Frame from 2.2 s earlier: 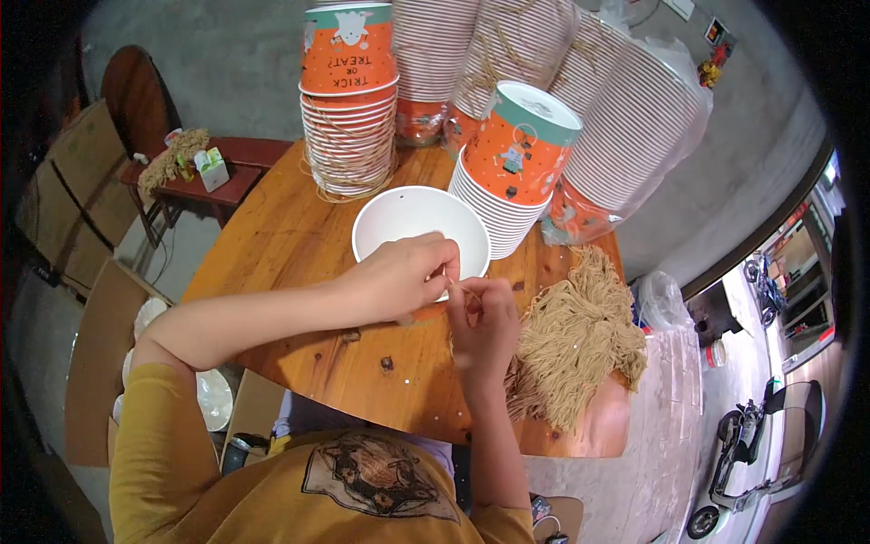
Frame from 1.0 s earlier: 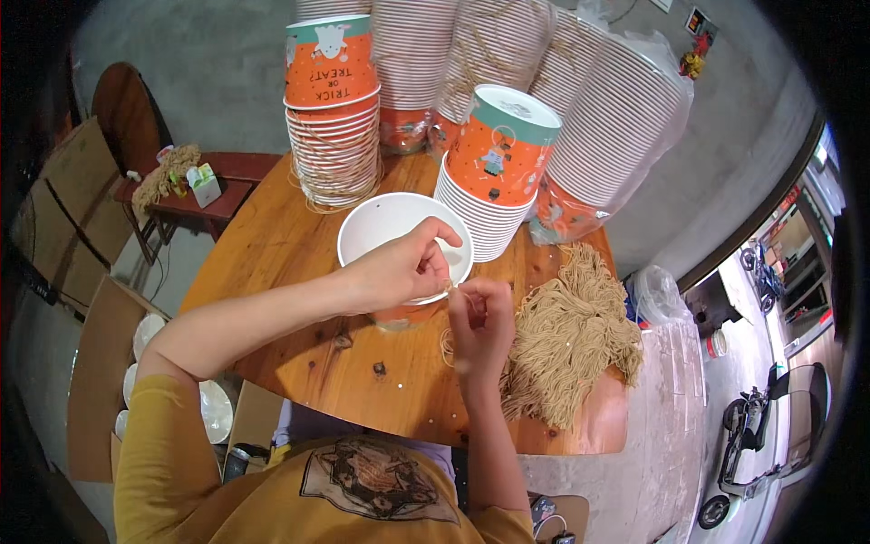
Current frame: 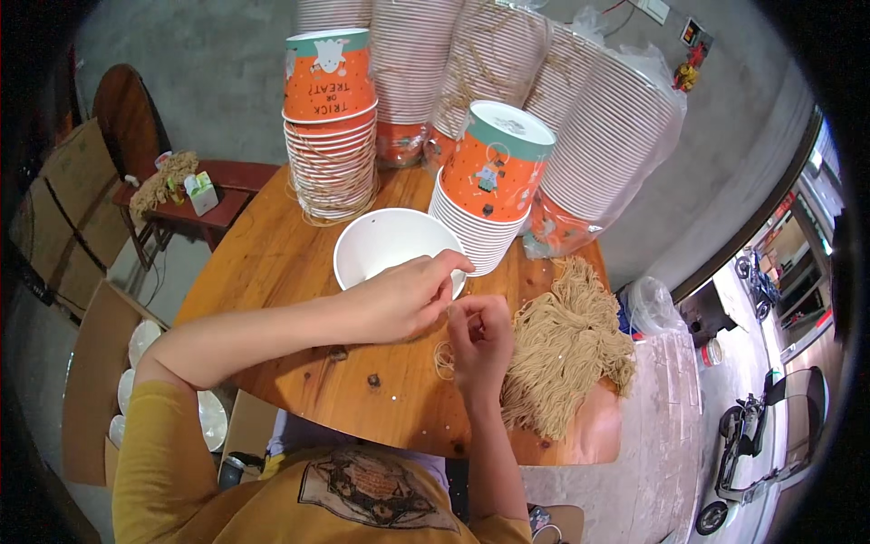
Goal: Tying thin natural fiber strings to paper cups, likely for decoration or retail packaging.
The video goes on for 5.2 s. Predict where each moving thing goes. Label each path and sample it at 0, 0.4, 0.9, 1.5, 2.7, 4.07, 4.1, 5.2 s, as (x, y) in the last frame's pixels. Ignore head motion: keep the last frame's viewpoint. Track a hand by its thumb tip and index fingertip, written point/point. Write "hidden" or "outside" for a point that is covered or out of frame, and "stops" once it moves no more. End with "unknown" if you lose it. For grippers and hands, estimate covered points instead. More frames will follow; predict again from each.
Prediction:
orange paper bucket with white interior: (400, 269) (421, 268) (425, 269) (425, 268) (435, 279) (428, 270) (429, 272) (398, 271)
thin tan twine string: (447, 316) (447, 317) (448, 319) (445, 317) (423, 285) (426, 272) (427, 273) (451, 249)
left hand: (444, 300)/(463, 271) (436, 298)/(440, 290) (436, 302)/(431, 302) (436, 304)/(428, 302) (406, 293)/(402, 290) (399, 291)/(390, 285) (399, 290)/(390, 284) (357, 226)/(370, 213)
right hand: (450, 310)/(460, 309) (459, 310)/(459, 312) (455, 323)/(460, 325) (442, 322)/(456, 317) (430, 274)/(437, 274) (446, 260)/(451, 265) (447, 258)/(453, 264) (514, 249)/(506, 250)

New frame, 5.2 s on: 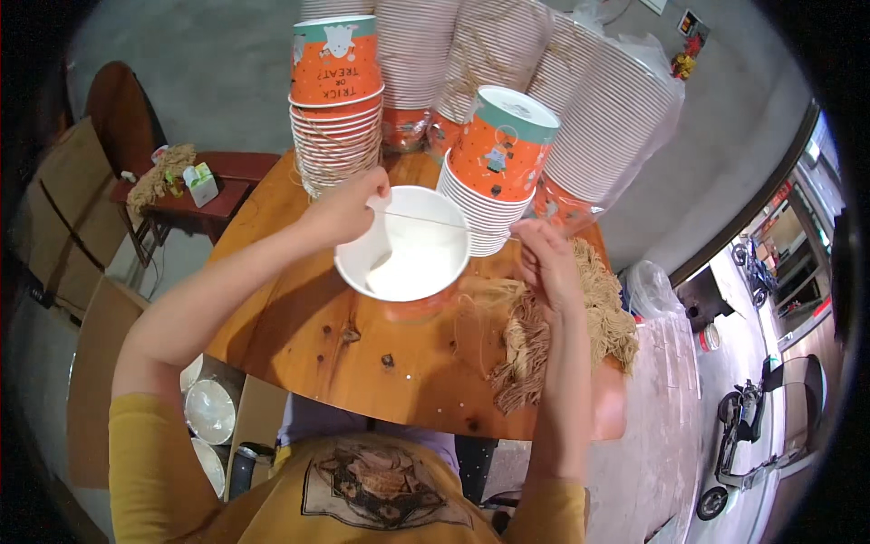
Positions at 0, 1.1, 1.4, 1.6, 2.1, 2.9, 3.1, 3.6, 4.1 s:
orange paper bucket with white interior: (405, 252) (383, 263) stops
thin tan twine string: (459, 227) (440, 275) (443, 275) (448, 275) (446, 278) (425, 263) (428, 264) (433, 263) (435, 264)
left hand: (364, 207)/(376, 195) (466, 360)/(464, 338) (448, 381)/(449, 379) (435, 375)/(439, 370) (426, 365)/(424, 352) (402, 309)/(410, 290) (403, 314)/(410, 292) (415, 326)/(420, 309) (405, 345)/(424, 328)
right hand: (521, 226)/(513, 227) (508, 302)/(496, 284) (504, 317)/(496, 301) (490, 333)/(486, 322) (432, 370)/(435, 359) (420, 318)/(433, 321) (422, 316)/(436, 320) (425, 328)/(430, 331) (430, 336)/(434, 344)

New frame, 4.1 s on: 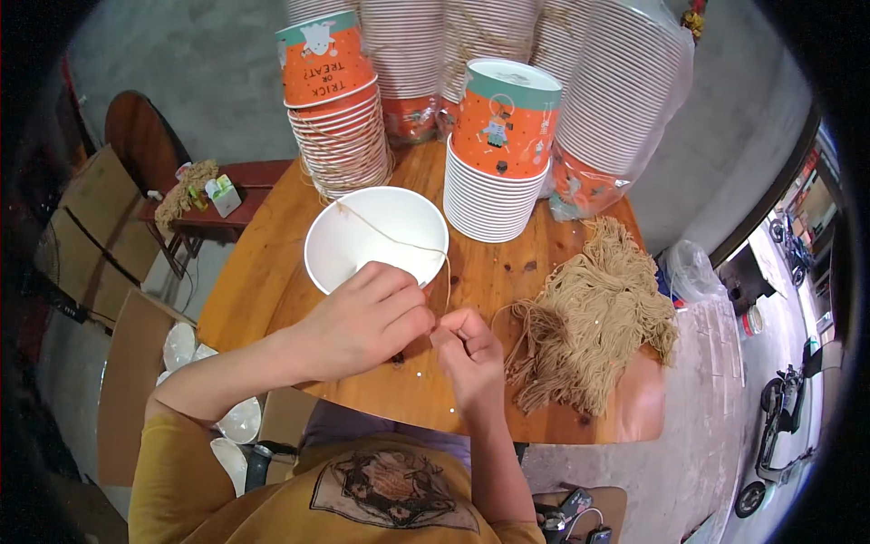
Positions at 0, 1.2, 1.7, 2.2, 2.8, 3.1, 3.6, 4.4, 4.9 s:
orange paper bucket with white interior: (377, 254) (374, 256) (375, 258) (375, 258) (381, 256) (393, 262) (410, 259) stops
thin tan twine string: (435, 250) (432, 245) (433, 244) (436, 254) (446, 245) (454, 266) (467, 250) (465, 277) (461, 269)
left hand: (405, 340)/(422, 320) (407, 300)/(415, 278) (420, 279)/(415, 281) (422, 258)/(422, 253) (435, 272)/(441, 266) (446, 268)/(448, 272) (471, 280)/(469, 291) (453, 279)/(465, 273) (445, 282)/(458, 266)
right hand: (435, 329)/(439, 338) (429, 299)/(436, 297) (427, 297)/(434, 294) (435, 279)/(442, 273) (453, 271)/(456, 262) (463, 276)/(464, 266) (488, 257)/(485, 251) (467, 304)/(463, 289) (464, 312)/(458, 288)

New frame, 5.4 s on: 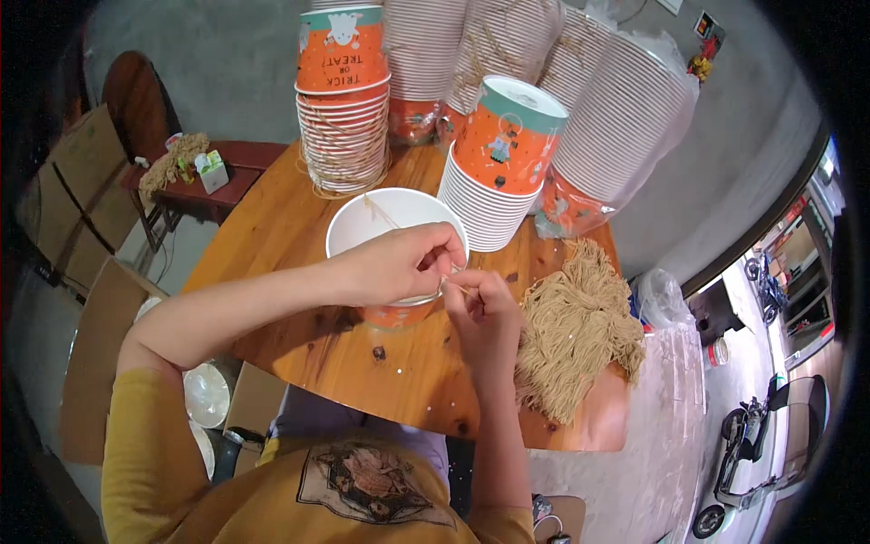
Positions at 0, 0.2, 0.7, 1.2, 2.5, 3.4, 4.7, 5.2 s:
thin tan twine string: (443, 280) (442, 282) (442, 286) (447, 287) (453, 292) (453, 288) (459, 284) (464, 287)
left hand: (439, 279)/(452, 267) (434, 287)/(447, 270) (434, 290)/(431, 280) (439, 287)/(434, 279) (446, 287)/(455, 257) (445, 288)/(447, 279) (436, 284)/(436, 280) (451, 301)/(446, 296)
right hand: (449, 287)/(458, 282) (447, 288)/(453, 288) (450, 296)/(459, 292) (445, 301)/(454, 297) (453, 303)/(464, 290) (463, 294)/(465, 289) (460, 311)/(467, 308) (475, 312)/(477, 298)

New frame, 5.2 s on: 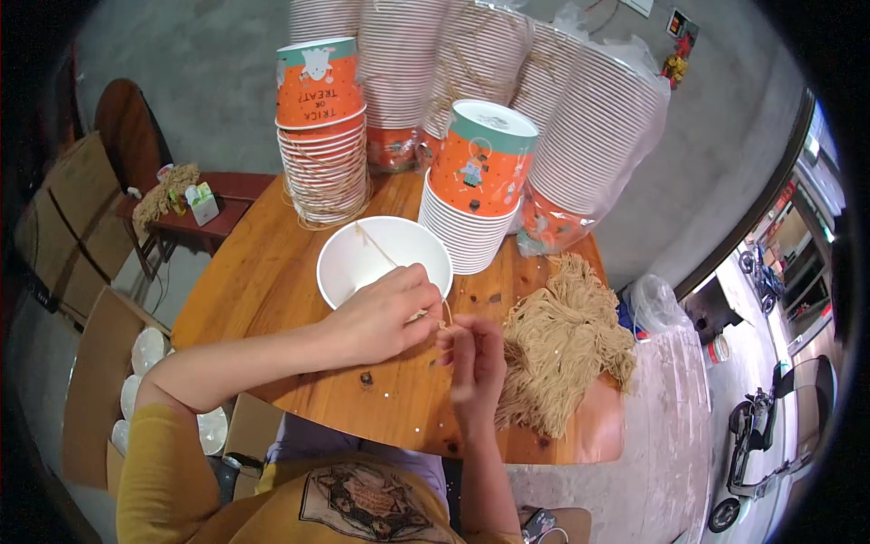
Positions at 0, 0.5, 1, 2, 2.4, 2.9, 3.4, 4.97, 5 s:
thin tan twine string: (443, 310) (441, 312) (437, 299) (437, 302) (441, 305) (440, 305) (448, 308) (451, 286) (451, 286)
left hand: (431, 325)/(426, 320) (429, 325)/(426, 320) (426, 311)/(420, 310) (431, 313)/(418, 312) (432, 310)/(420, 312) (434, 309)/(424, 312) (432, 314)/(433, 313) (443, 320)/(442, 326) (443, 319)/(442, 326)
right hand: (456, 334)/(458, 320) (444, 331)/(448, 323) (436, 328)/(446, 321) (444, 319)/(447, 318) (460, 318)/(457, 319) (451, 323)/(454, 322) (462, 321)/(462, 315) (463, 333)/(470, 324) (459, 336)/(466, 326)

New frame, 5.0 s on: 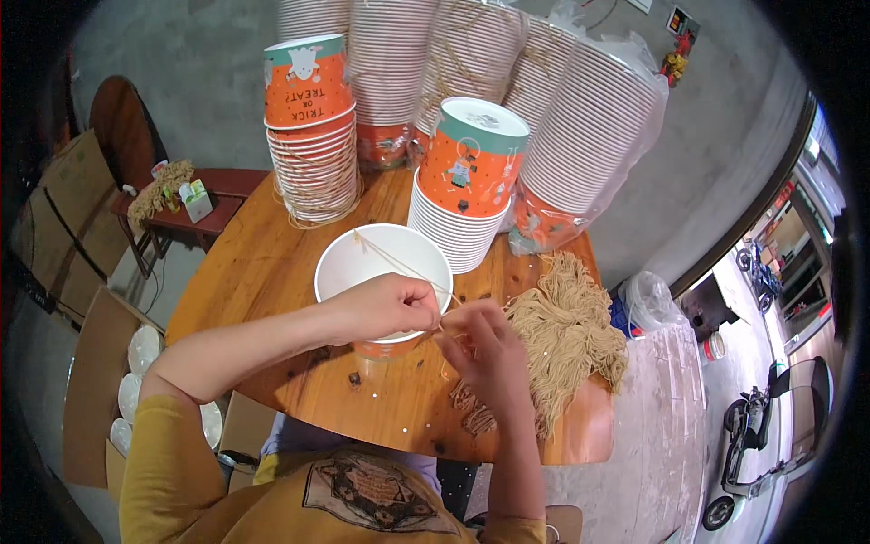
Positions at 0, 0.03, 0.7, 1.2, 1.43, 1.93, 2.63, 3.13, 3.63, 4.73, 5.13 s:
orange paper bucket with white interior: (383, 288) (383, 288) (390, 290) (392, 288) (393, 289) stops
thin tan twine string: (438, 288) (437, 288) (439, 316) (441, 311) (436, 314) (440, 313) (437, 317) (441, 314) (443, 308) (447, 304) (425, 285)
left hand: (429, 322)/(428, 328) (429, 322)/(429, 329) (435, 320)/(440, 316) (436, 316)/(438, 309) (430, 325)/(440, 310) (425, 323)/(425, 313) (429, 321)/(437, 293) (435, 320)/(442, 287) (433, 321)/(445, 296) (432, 316)/(428, 313) (388, 344)/(399, 331)
right hand: (449, 336)/(456, 327) (445, 338)/(452, 329) (433, 341)/(434, 333) (441, 330)/(452, 327) (440, 332)/(452, 331) (436, 337)/(447, 331) (443, 327)/(450, 329) (449, 331)/(456, 323) (446, 331)/(455, 326) (443, 354)/(455, 347) (466, 337)/(465, 325)

